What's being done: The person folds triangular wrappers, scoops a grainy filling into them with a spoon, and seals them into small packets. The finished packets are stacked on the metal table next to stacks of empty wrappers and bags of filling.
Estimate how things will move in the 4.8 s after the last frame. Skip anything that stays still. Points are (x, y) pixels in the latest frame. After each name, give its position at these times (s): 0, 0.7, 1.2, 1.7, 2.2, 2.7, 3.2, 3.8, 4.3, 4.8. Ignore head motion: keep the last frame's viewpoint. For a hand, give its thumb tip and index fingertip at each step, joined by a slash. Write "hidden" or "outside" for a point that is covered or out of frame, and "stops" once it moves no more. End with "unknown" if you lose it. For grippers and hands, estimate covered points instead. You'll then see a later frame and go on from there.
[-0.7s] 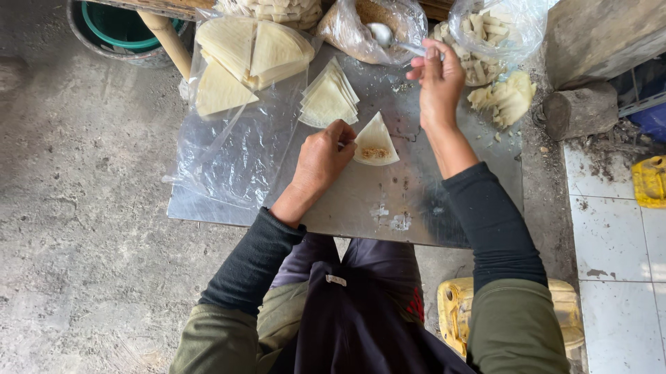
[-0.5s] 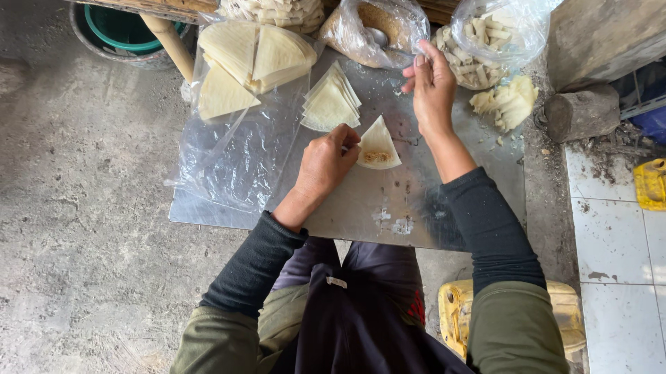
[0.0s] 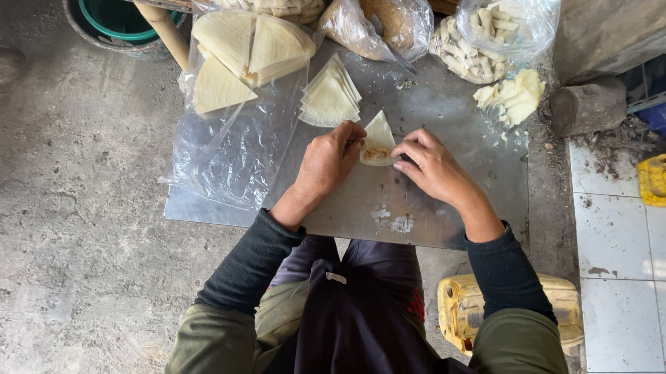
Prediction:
left hand: (358, 144)/(359, 133) (363, 149)/(362, 136) (366, 151)/(365, 139) (367, 151)/(369, 142) (368, 155)/(369, 147) (375, 155)/(369, 148) (370, 158)/(365, 150) (369, 152)/(362, 144) (371, 149)/(363, 142) (370, 145)/(362, 141)
right hand: (396, 169)/(397, 157) (396, 156)/(398, 154) (394, 147)/(388, 146) (377, 163)/(377, 153) (380, 162)/(379, 151) (384, 156)/(384, 151) (377, 162)/(379, 156) (377, 154)/(380, 151) (381, 155)/(383, 151) (382, 152)/(384, 145)

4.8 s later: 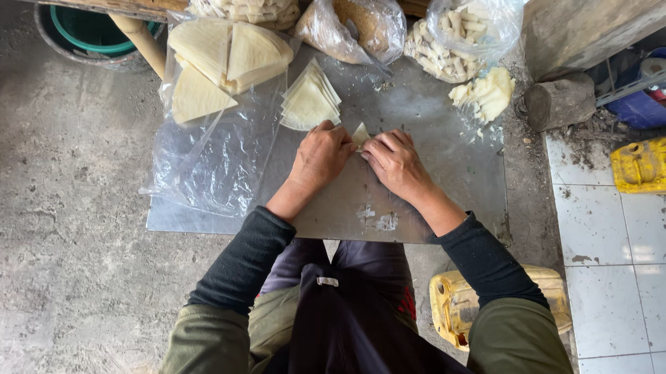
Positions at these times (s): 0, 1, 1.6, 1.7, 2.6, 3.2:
triangular wrapper with filling: (360, 141) (358, 136) (353, 122) (353, 119) (360, 124) (428, 62)
left hand: (353, 147)/(346, 144) (350, 139)/(346, 135) (338, 134)/(346, 113) (336, 133)/(344, 112) (344, 123)/(342, 119) (287, 106)/(280, 101)
right hand: (365, 153)/(367, 146) (367, 143)/(368, 137) (355, 136)/(357, 103) (352, 135)/(354, 100) (363, 132)/(365, 113) (432, 68)/(438, 63)

